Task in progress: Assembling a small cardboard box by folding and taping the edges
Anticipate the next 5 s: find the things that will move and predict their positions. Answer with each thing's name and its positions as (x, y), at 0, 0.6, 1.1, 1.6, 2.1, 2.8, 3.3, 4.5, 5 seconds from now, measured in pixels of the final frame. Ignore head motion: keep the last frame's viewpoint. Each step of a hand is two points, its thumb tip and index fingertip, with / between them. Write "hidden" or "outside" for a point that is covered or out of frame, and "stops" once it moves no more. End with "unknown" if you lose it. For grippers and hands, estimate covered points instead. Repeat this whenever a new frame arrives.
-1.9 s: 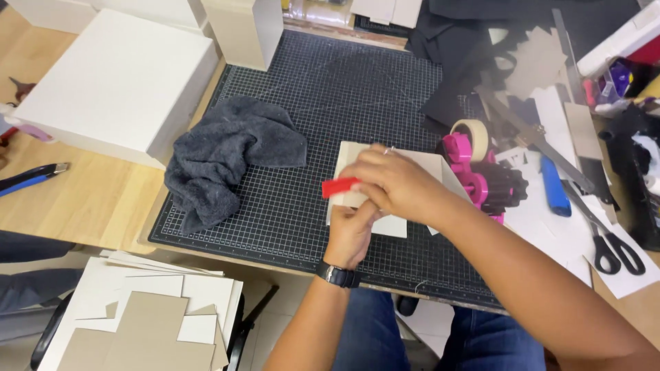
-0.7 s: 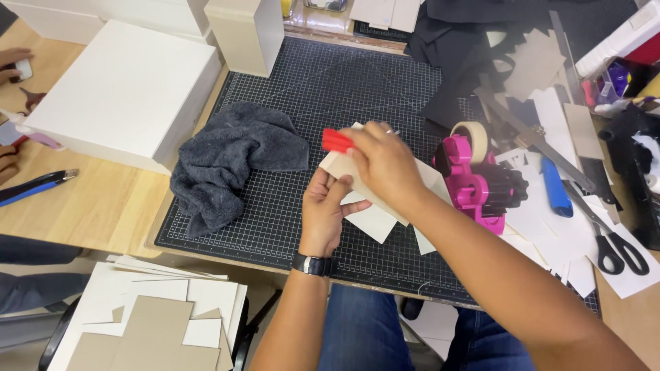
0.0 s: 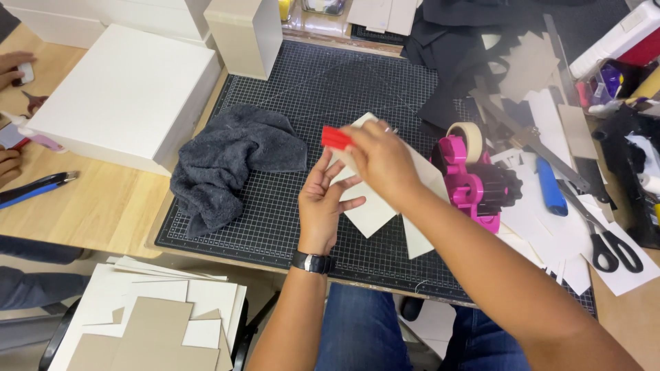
small beige cardboard box: (384, 194) (375, 182) (378, 184) (406, 201) (425, 244) (411, 239) (433, 239) (458, 236) (435, 226)
red plastic squeegee: (339, 139) (366, 120) (368, 123) (563, 236) (526, 258) stops
left hand: (343, 182)/(331, 153) (334, 153)/(333, 145) (324, 147)/(324, 146) (416, 158)/(414, 161) (487, 275)/(501, 275) (426, 291)/(397, 194) (447, 260)/(434, 189) (516, 257)/(498, 245) (500, 263)/(493, 246)
right hand: (351, 148)/(341, 133) (370, 128)/(367, 107) (370, 133)/(368, 108) (556, 240)/(591, 224) (520, 281)/(533, 255) (449, 257)/(496, 229) (313, 347)/(349, 296) (565, 301)/(563, 268) (456, 265)/(494, 230)

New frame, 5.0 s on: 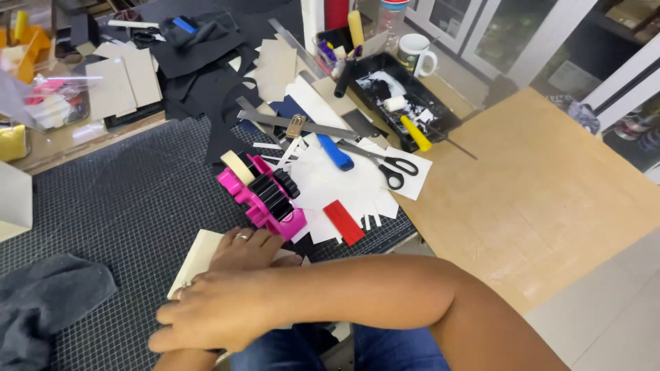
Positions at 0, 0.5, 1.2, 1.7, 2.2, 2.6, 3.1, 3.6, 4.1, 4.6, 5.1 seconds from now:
small beige cardboard box: (217, 270) (240, 279) (229, 275) (226, 283) (223, 285) (217, 285) (216, 288) (220, 288) stops
long thin glue brush: (454, 143) (454, 143) (444, 107) (443, 113) (442, 110) (470, 115) (384, 301) (344, 335) (346, 333) (368, 294) (363, 262)
left hand: (289, 258)/(285, 244) (302, 273)/(294, 250) (274, 248)/(276, 244) stops
right hand: (219, 305)/(230, 253) (358, 152)/(375, 123) (450, 99)/(445, 108) (450, 107)/(444, 112) (447, 106)/(440, 110) (470, 107)/(463, 112) (381, 292)/(361, 284) (345, 338)/(332, 329) (349, 335)/(335, 327) (362, 290)/(348, 284) (358, 264)/(345, 260)

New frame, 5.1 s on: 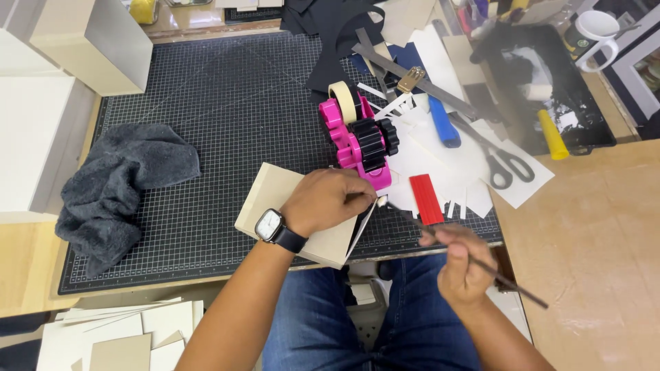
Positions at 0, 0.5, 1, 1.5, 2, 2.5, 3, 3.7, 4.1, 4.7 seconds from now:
long thin glue brush: (464, 254) (463, 249) (460, 251) (466, 249) (460, 290) (437, 322) (486, 243) (539, 191) (566, 164) (566, 164)
left hand: (367, 199)/(372, 201) (368, 201)/(372, 202) (369, 203)/(372, 204) (369, 205)/(373, 204) (369, 201)/(371, 203) (369, 202)/(372, 203) (368, 205)/(373, 205) (372, 210)/(379, 209) (386, 228)/(399, 219) (370, 220)/(396, 205)
right hand: (454, 253)/(440, 242) (458, 243)/(438, 234) (459, 245)/(439, 235) (466, 242)/(444, 233) (446, 296)/(461, 300) (431, 322)/(415, 300) (476, 223)/(459, 219) (593, 138)/(610, 132) (386, 268)/(392, 213) (369, 342)/(313, 283)

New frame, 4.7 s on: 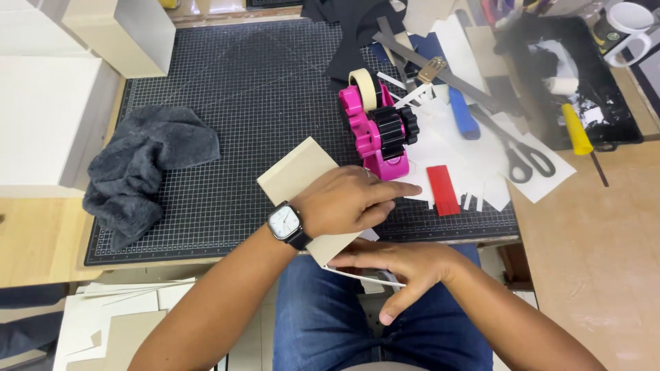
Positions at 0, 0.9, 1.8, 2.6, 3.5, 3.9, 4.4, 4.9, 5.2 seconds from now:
small beige cardboard box: (318, 204) (323, 195) (317, 155) (317, 155) (320, 157) (324, 159) stops
dark grey towel: (142, 166) (142, 166) (139, 155) (177, 183) (185, 185) stops
left hand: (391, 205)/(418, 191) (395, 201)/(421, 185) (155, 194)/(111, 180) (163, 228)/(159, 215) (365, 146)/(362, 142) (371, 155)/(373, 149) (373, 158)/(374, 152) (320, 214)/(313, 174) (326, 204)/(326, 181)
right hand: (386, 322)/(332, 264) (382, 275)/(385, 262) (391, 228)/(431, 215) (273, 271)/(236, 271) (364, 199)/(365, 172) (360, 198)/(361, 178) (358, 194)/(361, 170) stops

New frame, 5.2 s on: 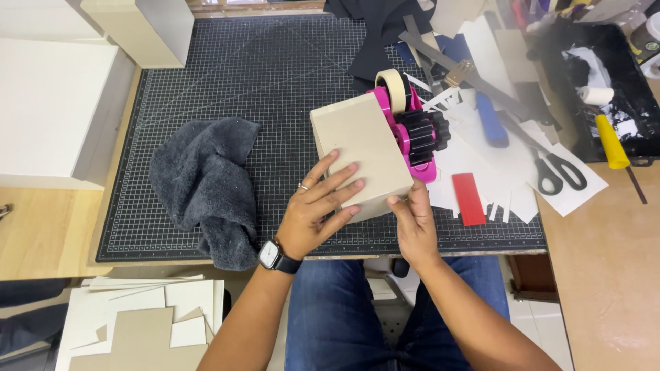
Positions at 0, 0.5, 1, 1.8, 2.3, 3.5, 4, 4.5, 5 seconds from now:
left hand: (362, 207)/(365, 183) (363, 203)/(368, 182) (364, 203)/(369, 184) (365, 203)/(374, 182) (366, 202)/(376, 182) (363, 202)/(372, 183) (364, 203)/(372, 184) (364, 204)/(373, 185) (355, 189)/(366, 184)
right hand: (393, 196)/(394, 172) (396, 195)/(394, 174) (398, 194)/(393, 175) (398, 197)/(393, 179) (404, 196)/(410, 174) (416, 193)/(420, 182) (440, 104)/(428, 105) (425, 124)/(424, 125) (431, 152)/(436, 147)

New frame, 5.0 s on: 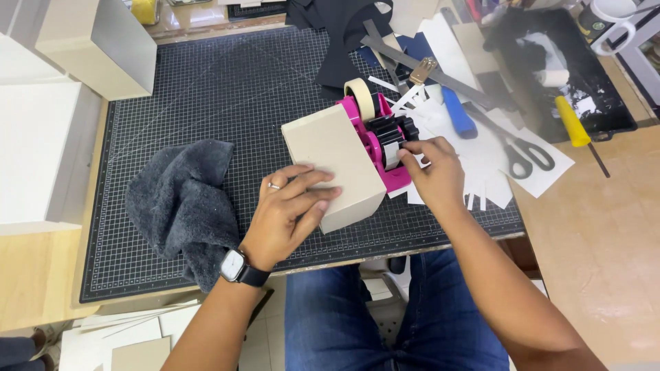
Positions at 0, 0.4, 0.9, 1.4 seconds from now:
piece of masking tape: (391, 154) (394, 147) (337, 217) (334, 209)
right hand: (402, 154)/(407, 149) (401, 151)/(406, 149) (359, 243)/(343, 227) (355, 233)/(338, 217)

